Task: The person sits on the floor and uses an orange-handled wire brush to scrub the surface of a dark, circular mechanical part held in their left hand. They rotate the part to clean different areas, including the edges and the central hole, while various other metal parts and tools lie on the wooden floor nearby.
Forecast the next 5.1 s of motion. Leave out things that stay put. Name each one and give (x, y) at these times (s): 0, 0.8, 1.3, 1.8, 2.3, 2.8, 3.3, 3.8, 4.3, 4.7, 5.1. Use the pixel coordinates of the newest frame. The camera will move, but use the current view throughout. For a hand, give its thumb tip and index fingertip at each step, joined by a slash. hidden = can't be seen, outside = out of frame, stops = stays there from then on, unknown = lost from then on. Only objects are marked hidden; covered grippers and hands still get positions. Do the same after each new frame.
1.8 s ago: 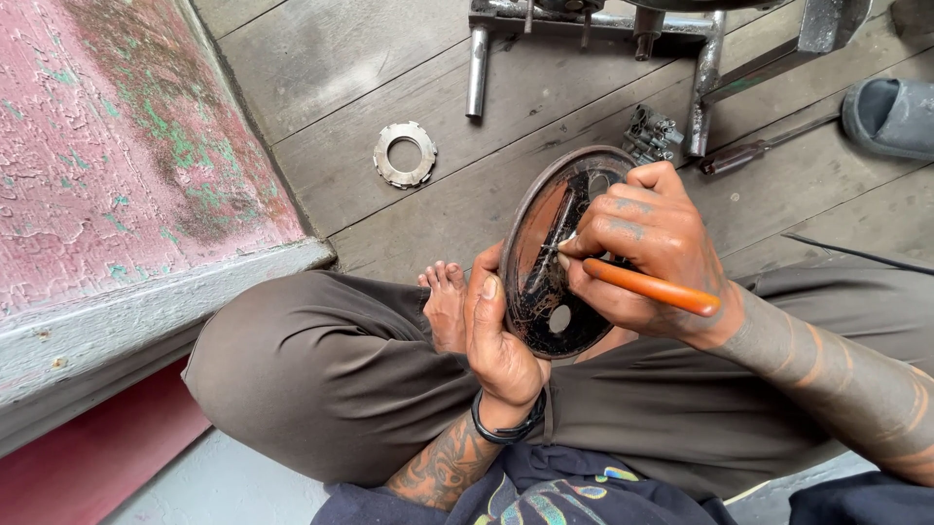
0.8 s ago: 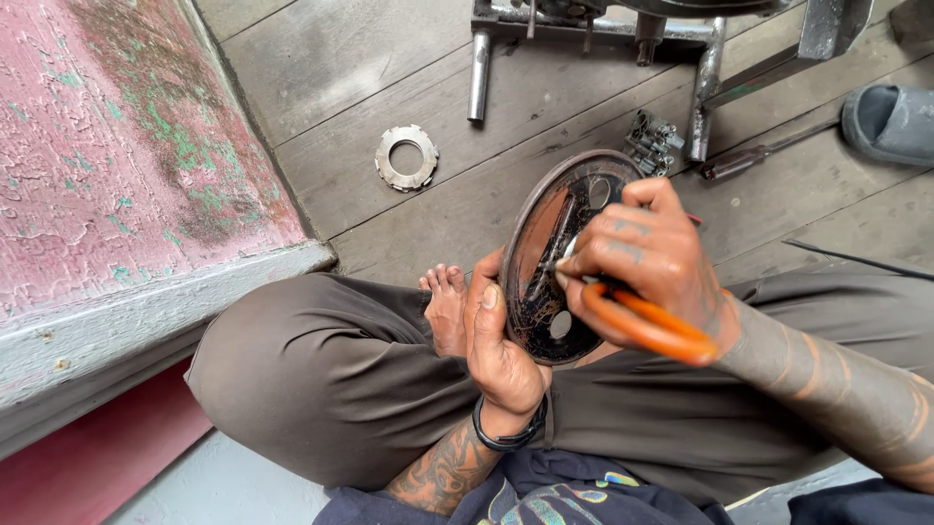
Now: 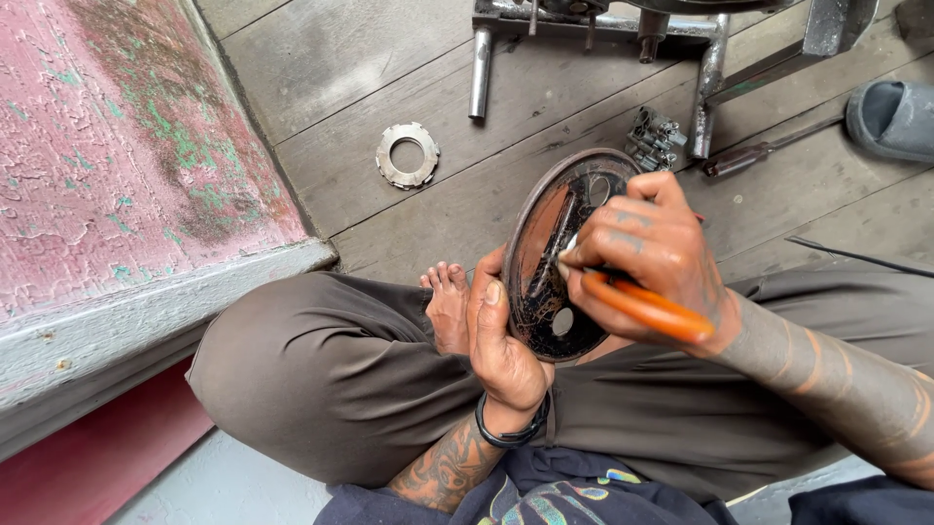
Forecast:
dark round rusty metal plate: (569, 255) (572, 252) (585, 259) (583, 266) stops
orange-handled scraping tool: (630, 299) (630, 312) (640, 285) (604, 312) (612, 310) (604, 304) (610, 309) (601, 309) (606, 298) (613, 295) (613, 273)
left hand: (493, 291)/(520, 249) (496, 291)/(526, 245) (513, 289)/(550, 241) (513, 277)/(548, 246) (516, 275)/(552, 246) (515, 268)/(546, 248) (513, 271)/(544, 253) (513, 272)/(545, 252) stops
right hand: (576, 270)/(573, 268) (570, 283)/(572, 281) (580, 283)/(593, 277) (569, 295)/(570, 283) (571, 304)/(570, 279) (554, 281)/(579, 284) (553, 272)/(575, 287) (547, 272)/(570, 285) (552, 274)/(578, 278) (551, 269)/(569, 272) (558, 255)/(576, 264)

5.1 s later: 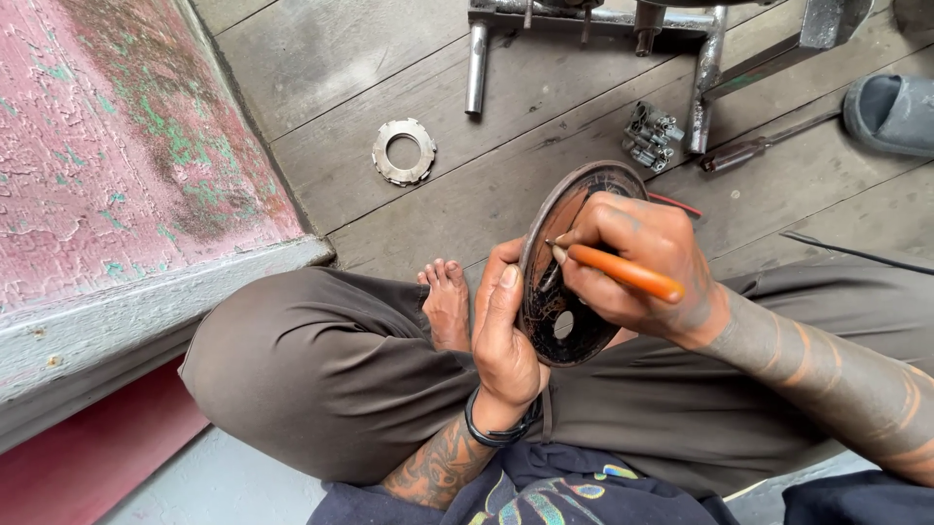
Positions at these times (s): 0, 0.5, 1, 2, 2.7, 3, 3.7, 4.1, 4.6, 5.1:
orange-handled scraping tool: (611, 267) (613, 283) (616, 270) (612, 268) (620, 285) (621, 267) (611, 286) (606, 287) (607, 288) (610, 273)
right hand: (555, 249)/(574, 258) (552, 256)/(572, 263) (559, 250)/(574, 257) (555, 253)/(579, 259) (560, 256)/(576, 261) (555, 249)/(570, 259) (546, 264)/(571, 264) (544, 266)/(576, 271) (541, 263)/(573, 267) (547, 257)/(572, 261)

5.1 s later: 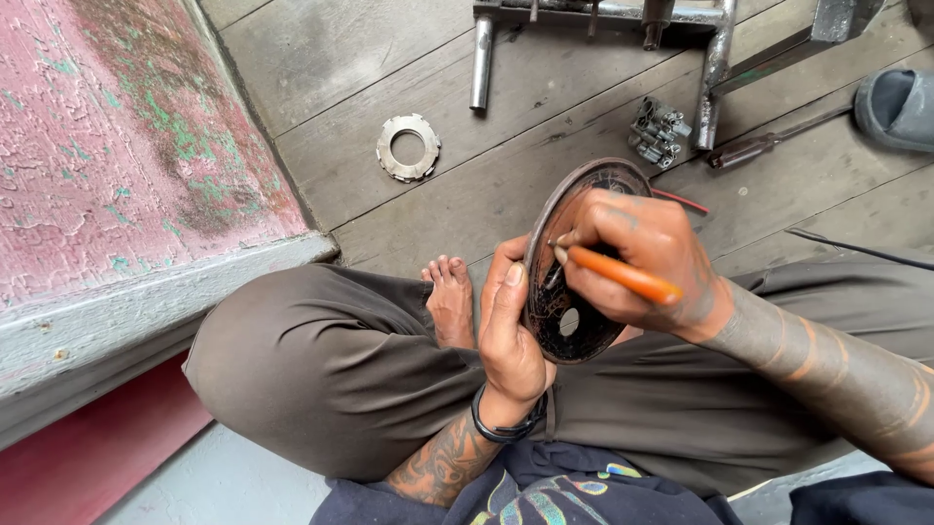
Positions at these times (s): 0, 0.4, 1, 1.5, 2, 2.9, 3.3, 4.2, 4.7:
orange-handled scraping tool: (611, 270) (611, 303) (605, 292) (601, 301) (603, 302) (597, 305) (598, 279) stops
right hand: (548, 254)/(574, 257) (555, 264)/(578, 277) (553, 265)/(578, 275) (550, 277)/(583, 285) (551, 280)/(581, 289) (546, 282)/(584, 290) (546, 270)/(578, 271) (543, 274)/(579, 278) (542, 274)/(582, 279)

